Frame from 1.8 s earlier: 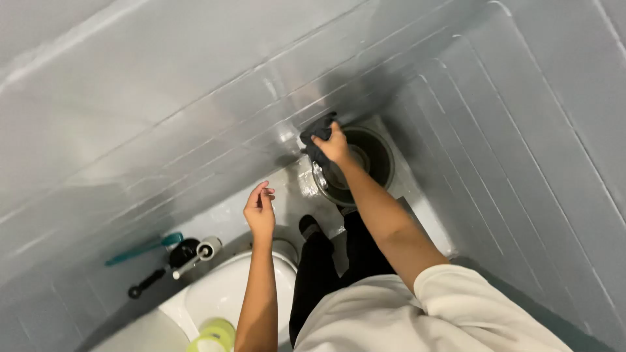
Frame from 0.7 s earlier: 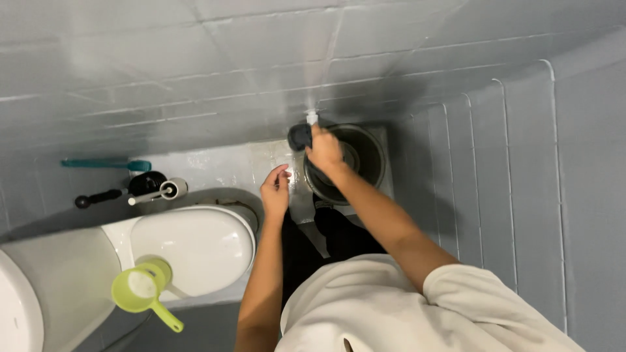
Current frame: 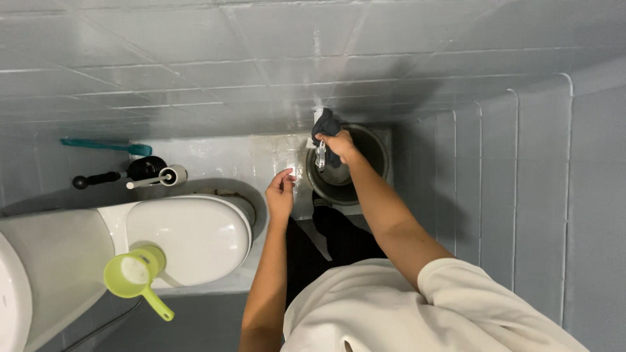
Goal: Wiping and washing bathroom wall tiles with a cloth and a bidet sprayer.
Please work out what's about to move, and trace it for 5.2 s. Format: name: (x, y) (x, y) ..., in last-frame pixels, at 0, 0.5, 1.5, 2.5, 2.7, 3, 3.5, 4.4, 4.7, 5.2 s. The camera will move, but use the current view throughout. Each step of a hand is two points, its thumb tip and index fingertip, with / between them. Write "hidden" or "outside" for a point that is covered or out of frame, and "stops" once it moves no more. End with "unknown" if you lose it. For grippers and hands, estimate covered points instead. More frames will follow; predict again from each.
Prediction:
dark gray cloth: (327, 130) (330, 151) (303, 186) (118, 285) (124, 271) (149, 251) (133, 264) (132, 272) (127, 278) (142, 271)
left hand: (287, 180)/(292, 171) (290, 182)/(295, 174) (269, 204)/(262, 196) (133, 300)/(122, 303) (144, 277)/(134, 278) (163, 258)/(165, 257) (140, 274)/(137, 272) (122, 281)/(135, 272) (124, 283)/(118, 277) (137, 275)/(137, 269)
right hand: (313, 137)/(324, 135) (323, 145)/(331, 148) (290, 170)/(294, 171) (133, 282)/(126, 280) (143, 277)/(135, 268) (150, 269)/(145, 264) (144, 263)/(133, 261) (138, 280)/(125, 277) (109, 278)/(134, 255) (127, 279)/(135, 267)

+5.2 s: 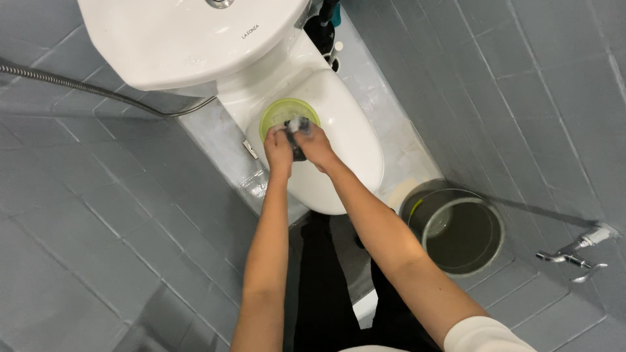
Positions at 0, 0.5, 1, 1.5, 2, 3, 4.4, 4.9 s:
dark gray cloth: (296, 138) (295, 135) (292, 135) (292, 136) (369, 127) outside (535, 195) (595, 100)
left hand: (282, 132)/(287, 126) (296, 120)/(290, 122) (285, 120)/(285, 126) (287, 113)/(291, 124) (353, 103)/(353, 115) outside (527, 179)/(522, 188) (599, 104)/(596, 87)
right hand: (290, 133)/(295, 126) (298, 108)/(298, 111) (289, 108)/(290, 114) (291, 113)/(295, 116) (385, 113)/(389, 110) outside (586, 234)/(602, 225) (589, 232)/(608, 224)

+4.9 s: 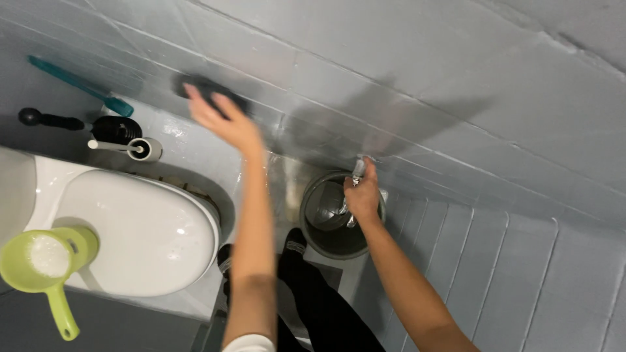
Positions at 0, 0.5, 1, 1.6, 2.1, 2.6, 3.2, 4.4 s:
dark gray cloth: (212, 95) (328, 150) (374, 166) (447, 191) (409, 184) (448, 202) (374, 178) outside
left hand: (222, 95)/(198, 88) (309, 135)/(312, 141) (379, 159)/(360, 157) (378, 197)/(382, 183) (389, 199)/(396, 194) (388, 206)/(394, 197) (393, 196)/(400, 191) outside
right hand: (347, 176)/(362, 158) (357, 178)/(369, 162) (377, 191)/(392, 178) (458, 199)/(469, 212) (433, 190)/(427, 202) (467, 208)/(456, 208) (386, 181)/(385, 182) outside

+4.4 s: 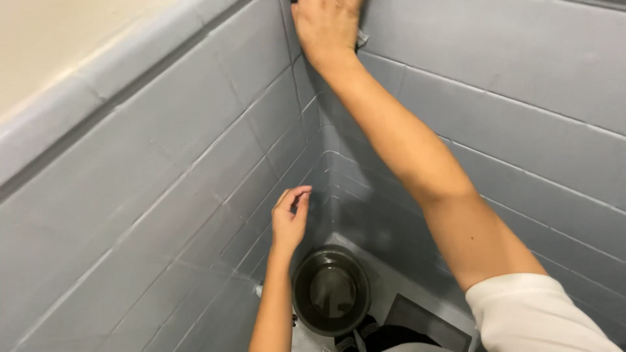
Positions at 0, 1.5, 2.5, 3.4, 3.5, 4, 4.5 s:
dark gray cloth: (333, 20) (355, 18) (410, 166) (447, 174) (476, 143) (416, 184) (446, 87)
left hand: (306, 198)/(310, 190) (364, 30)/(334, 13) (424, 166)/(401, 157) (465, 179)/(436, 164) (500, 155)/(479, 133) (421, 178)/(398, 171) (465, 98)/(470, 81)
right hand: outside (602, 25)/outside (579, 12)/outside (528, 184)/(518, 160) (534, 193)/(524, 167) (506, 196)/(499, 174) (453, 185)/(452, 170)

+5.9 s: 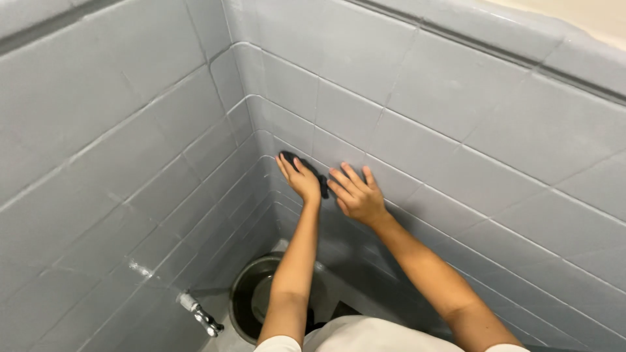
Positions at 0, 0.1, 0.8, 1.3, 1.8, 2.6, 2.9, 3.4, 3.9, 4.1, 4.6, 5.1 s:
dark gray cloth: (303, 170) (296, 158) (323, 161) (365, 62) (310, 154) (314, 162) (296, 91) (289, 132) (293, 155) (283, 117) (317, 197) (321, 114)
left hand: (296, 160)/(281, 153) (290, 143)/(275, 137) (330, 154)/(310, 143) (392, 47)/(377, 18) (299, 138)/(283, 132) (312, 151)/(292, 143) (305, 74)/(270, 57) (294, 123)/(271, 113) (284, 143)/(266, 149) (285, 108)/(255, 101) (307, 190)/(297, 200) (324, 113)/(296, 103)
right hand: (336, 192)/(326, 178) (332, 193)/(323, 181) (340, 213)/(337, 209) (351, 227)/(350, 218) (349, 225)/(347, 221) (348, 228)/(337, 218) (347, 229)/(336, 215) (345, 226)/(335, 216) (344, 230)/(334, 219) (341, 224)/(330, 215) (346, 240)/(342, 235) (352, 234)/(344, 228)

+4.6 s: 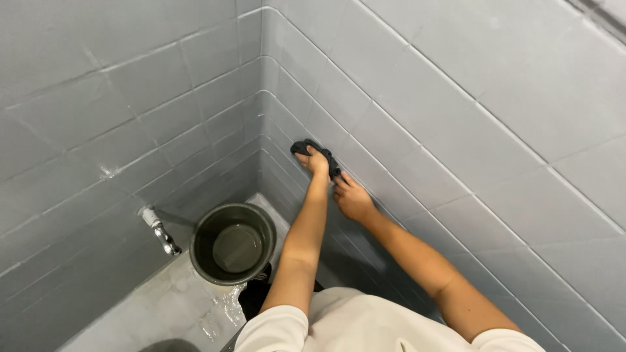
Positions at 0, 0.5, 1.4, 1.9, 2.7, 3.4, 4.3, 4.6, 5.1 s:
dark gray cloth: (316, 155) (358, 52) (305, 71) (317, 180) (298, 125) (293, 124) (297, 180) (304, 157) (345, 140)
left hand: (309, 145)/(295, 153) (361, 52)/(336, 31) (306, 60)/(285, 48) (306, 166)/(296, 172) (304, 123)/(288, 115) (301, 124)/(283, 113) (295, 172)/(285, 175) (307, 149)/(295, 145) (367, 150)/(346, 135)
right hand: (338, 199)/(335, 194) (344, 196)/(338, 188) (343, 194)/(336, 187) (338, 185)/(327, 170) (341, 191)/(333, 181) (340, 204)/(337, 198) (329, 210)/(326, 205) (331, 218)/(328, 214) (351, 234)/(351, 227)

